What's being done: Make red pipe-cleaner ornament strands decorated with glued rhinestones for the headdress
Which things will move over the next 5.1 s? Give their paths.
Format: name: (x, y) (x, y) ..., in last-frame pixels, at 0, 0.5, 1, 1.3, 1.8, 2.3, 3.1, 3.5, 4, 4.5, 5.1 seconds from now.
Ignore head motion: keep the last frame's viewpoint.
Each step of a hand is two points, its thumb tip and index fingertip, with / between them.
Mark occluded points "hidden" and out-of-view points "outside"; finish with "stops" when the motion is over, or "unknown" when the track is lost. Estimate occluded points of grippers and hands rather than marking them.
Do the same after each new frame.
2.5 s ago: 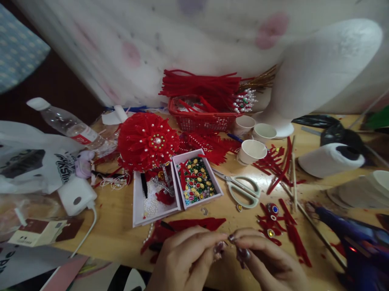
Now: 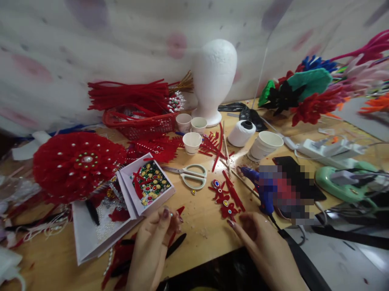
red pipe-cleaner strand with rhinestones: (224, 200) (224, 206) (195, 202) (180, 200) (181, 199) (180, 200) (180, 204) (184, 201) (179, 199) (190, 216) (198, 232)
small rhinestone: (171, 213) hidden hidden hidden hidden hidden hidden hidden (167, 200) (179, 213) hidden
left hand: (171, 210)/(173, 216) (190, 217)/(188, 224) (179, 210)/(182, 211) (166, 212)/(172, 211) (165, 210)/(170, 210) (161, 207)/(166, 206) (160, 207)/(166, 201) (155, 205)/(156, 204) (165, 201)/(166, 205) (174, 214)/(178, 217) (183, 234)/(190, 234)
right hand: (235, 222)/(238, 225) (236, 227)/(236, 220) (199, 230)/(196, 222) (182, 230)/(181, 219) (182, 228)/(179, 219) (181, 229)/(178, 223) (183, 236)/(180, 228) (186, 232)/(184, 226) (181, 230)/(182, 227) (193, 212)/(185, 212) (193, 234)/(190, 232)

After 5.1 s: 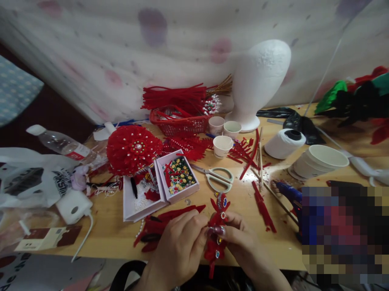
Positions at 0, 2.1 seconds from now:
red pipe-cleaner strand with rhinestones: (219, 230) (234, 223)
blue hot glue gun: (305, 205) (330, 222)
left hand: (205, 226)/(211, 228) (193, 204)/(201, 195)
right hand: (215, 229)/(211, 227) (314, 231)/(313, 239)

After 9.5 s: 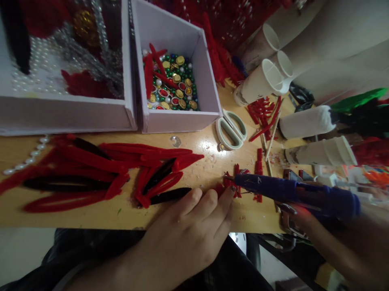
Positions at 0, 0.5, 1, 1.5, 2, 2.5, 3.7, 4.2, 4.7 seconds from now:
small rhinestone: hidden hidden hidden hidden hidden hidden (232, 175) (229, 177) (223, 188)
left hand: (223, 227)/(236, 201) (224, 226)/(235, 201) (224, 227)/(235, 203) (224, 227)/(236, 203) (225, 227)/(236, 201) (223, 227)/(235, 202) (225, 173)/(231, 175) (223, 176)/(225, 180) (213, 187)/(219, 193)

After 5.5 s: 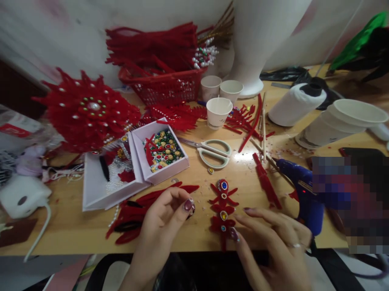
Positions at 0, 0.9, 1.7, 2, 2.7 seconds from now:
left hand: (190, 199)/(188, 199) (186, 241)/(193, 227) outside/(197, 242) (125, 242)/(146, 233) (148, 221)/(154, 222)
right hand: (244, 230)/(240, 217) (299, 231)/(265, 244) (198, 272)/(156, 264) (235, 262)/(194, 255) (292, 220)/(229, 204)

